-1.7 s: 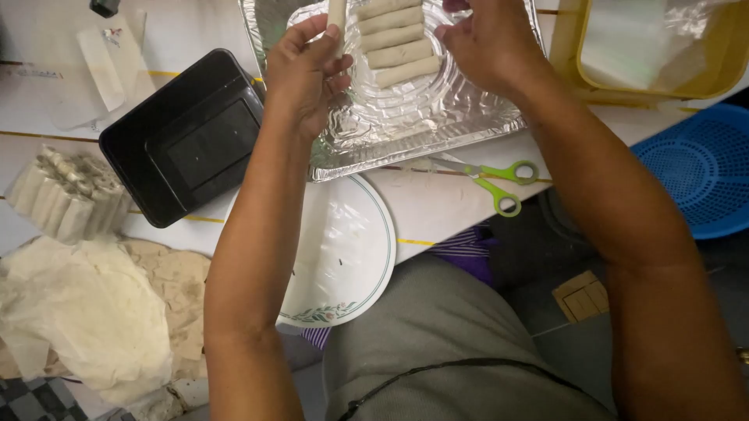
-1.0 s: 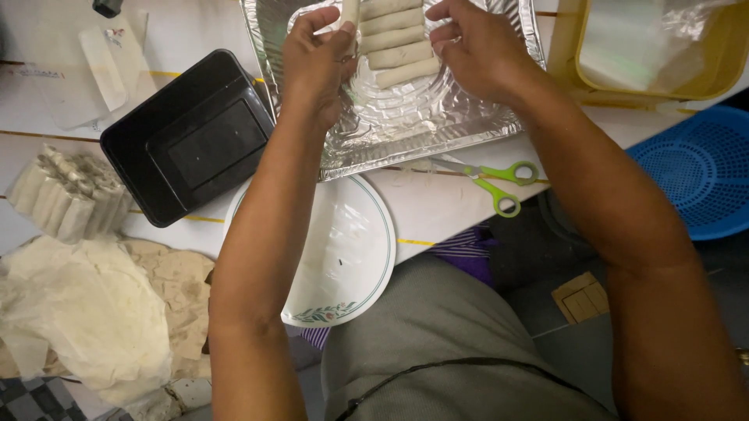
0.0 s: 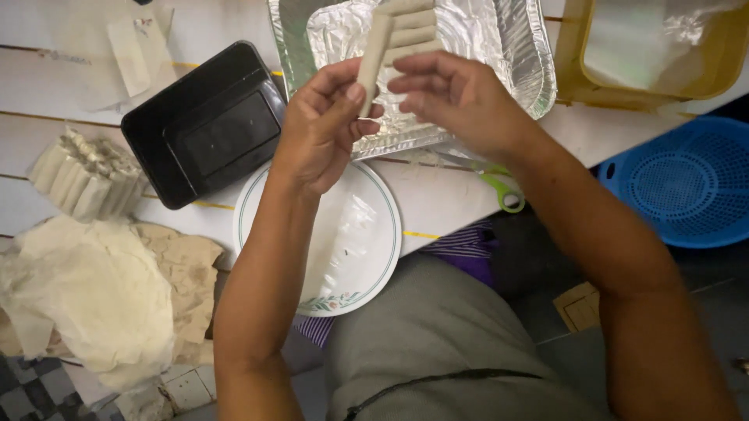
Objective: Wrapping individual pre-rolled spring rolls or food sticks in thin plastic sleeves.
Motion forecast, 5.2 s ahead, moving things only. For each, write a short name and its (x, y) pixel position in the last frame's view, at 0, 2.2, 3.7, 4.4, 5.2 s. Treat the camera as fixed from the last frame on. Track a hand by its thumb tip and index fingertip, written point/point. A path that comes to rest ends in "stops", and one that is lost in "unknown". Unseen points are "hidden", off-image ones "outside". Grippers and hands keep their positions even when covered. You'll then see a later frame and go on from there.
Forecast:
pale spring roll: (372, 64) (264, 240) (272, 207) hidden hidden
left hand: (362, 91)/(363, 67) (270, 252)/(247, 240) (276, 218)/(266, 203) (409, 68)/(406, 56) (404, 65)/(410, 59)

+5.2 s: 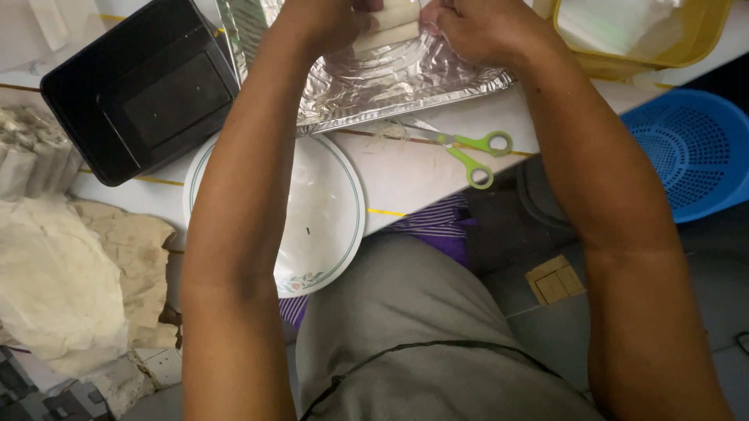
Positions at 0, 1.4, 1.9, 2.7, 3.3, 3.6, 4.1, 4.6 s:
pale spring roll: hidden hidden hidden (276, 107) (233, 205) (225, 209) stops
clear plastic sleeve: (307, 218) (307, 218) (307, 218) (307, 218) (307, 218) (307, 218) (299, 220) (299, 231)
left hand: (370, 21)/(376, 14) (372, 28)/(374, 18) (372, 30)/(375, 18) (253, 115)/(221, 129) (218, 227)/(210, 215) (208, 262)/(179, 248) (213, 305)/(184, 286) (199, 304)/(184, 290)
right hand: (434, 11)/(424, 33) (441, 13)/(425, 36) (440, 16)/(426, 28) (408, 98)/(420, 86) (288, 218)/(262, 189) (293, 212)/(279, 193) (289, 205)/(274, 201) (307, 217)/(293, 211)

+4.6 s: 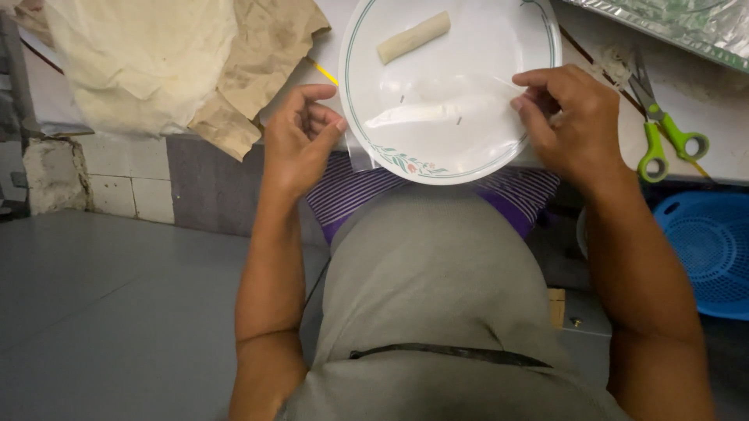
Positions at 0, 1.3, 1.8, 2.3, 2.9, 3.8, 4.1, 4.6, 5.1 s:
clear plastic sleeve: (433, 119) (402, 155) (385, 162) (410, 169) (429, 149) (423, 147) stops
left hand: (341, 120)/(334, 95) (375, 139)/(382, 127) (350, 108)/(349, 104) (360, 90)/(369, 108) (388, 96)/(396, 91) (390, 111)/(395, 117) (383, 102)/(384, 117) (386, 104)/(383, 138) (387, 107)/(393, 113)
right hand: (519, 98)/(515, 81) (391, 135)/(383, 122) (372, 122)/(363, 145) (401, 96)/(389, 88) (420, 89)/(408, 85) (402, 102)/(415, 122) (401, 99)/(404, 101) (398, 110)/(407, 90) (406, 91)/(420, 119)

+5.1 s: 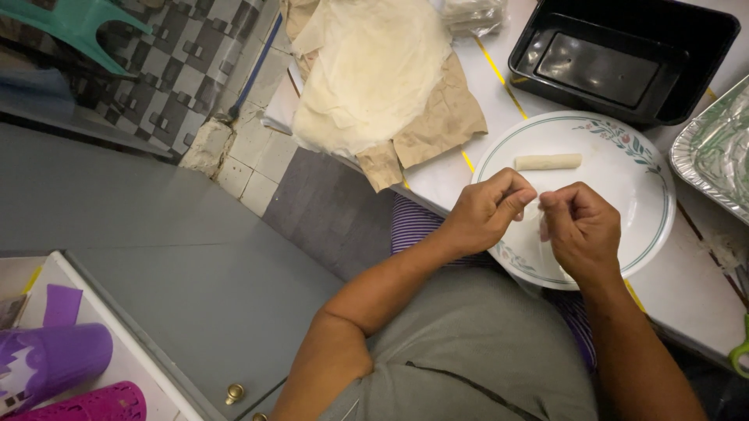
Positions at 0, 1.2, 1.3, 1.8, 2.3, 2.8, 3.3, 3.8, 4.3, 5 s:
clear plastic sleeve: (527, 240) (529, 221) (528, 222) (523, 231) (521, 240) stops
left hand: (530, 195)/(528, 201) (520, 178)/(528, 185) (521, 177)/(525, 185) (525, 180)/(520, 206) (524, 190)/(521, 199) (532, 193)/(512, 223) (520, 198)/(523, 196) (527, 207)/(521, 215) (523, 196)/(512, 216) (531, 209)/(527, 213)
right hand: (546, 191)/(546, 214) (551, 192)/(553, 176) (551, 192)/(551, 183) (535, 196)/(533, 204) (524, 196)/(531, 216) (534, 198)/(538, 226) (521, 216)/(523, 209) (537, 205)/(546, 227) (535, 199)/(539, 212) (540, 212)/(542, 206)

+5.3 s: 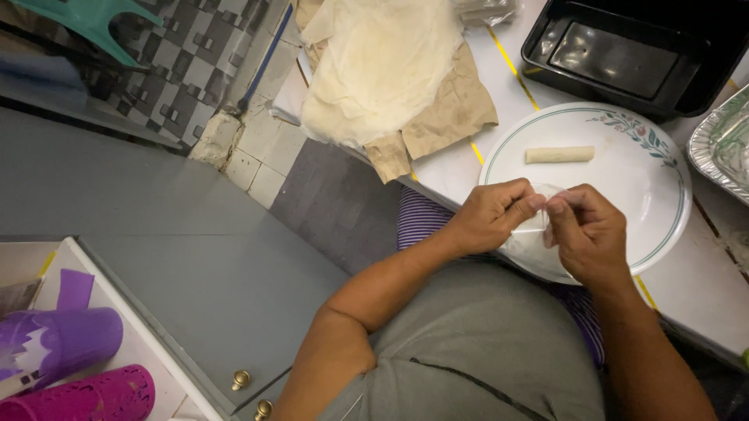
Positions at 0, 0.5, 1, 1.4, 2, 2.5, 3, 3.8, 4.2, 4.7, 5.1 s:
clear plastic sleeve: (527, 236) (526, 231) (524, 234) (527, 232) (527, 235) (527, 231) (528, 234) (538, 224) (524, 227) (540, 226) (543, 220)
left hand: (541, 200)/(531, 216) (531, 190)/(536, 191) (534, 198)/(530, 206) (534, 194)/(516, 215) (537, 202)/(521, 219) (532, 187)/(531, 193) (535, 192)/(515, 225) (540, 203)/(540, 200) (531, 188)/(529, 202) (543, 191)/(544, 191) (544, 197)/(543, 173)
right hand: (551, 201)/(547, 210) (552, 194)/(535, 195) (546, 196)/(542, 225) (553, 189)/(537, 191) (551, 200)/(550, 230) (548, 197)/(542, 208) (553, 197)/(545, 227) (561, 188)/(555, 223) (552, 196)/(543, 211) (566, 202)/(563, 209) (570, 201)/(563, 199)

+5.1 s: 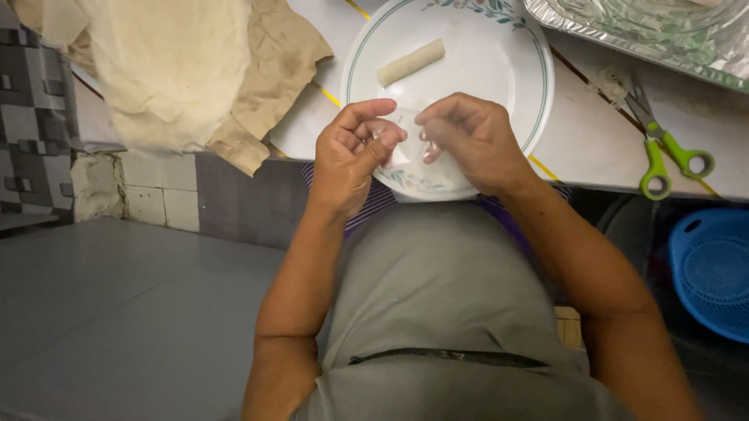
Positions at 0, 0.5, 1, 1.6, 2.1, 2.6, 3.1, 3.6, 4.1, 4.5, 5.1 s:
clear plastic sleeve: (410, 156) (410, 150) (406, 172) (405, 163) (405, 164) (420, 173) (411, 187) (405, 192) (401, 191) (406, 194) (403, 184)
left hand: (397, 132)/(389, 103) (392, 120)/(390, 110) (399, 121)/(392, 104) (404, 116)/(403, 140) (410, 119)/(411, 125) (415, 132)/(415, 129) (409, 141)/(400, 161) (402, 150)/(407, 139) (398, 146)/(395, 154) (404, 151)/(392, 172) (405, 153)/(381, 140)
right hand: (426, 124)/(420, 124) (437, 112)/(430, 143) (418, 139)/(406, 119) (422, 122)/(418, 143) (428, 123)/(437, 155) (437, 135)/(429, 131) (418, 140)/(420, 158) (417, 137)/(431, 167) (412, 154)/(416, 172) (411, 163)/(421, 179) (409, 153)/(422, 159)

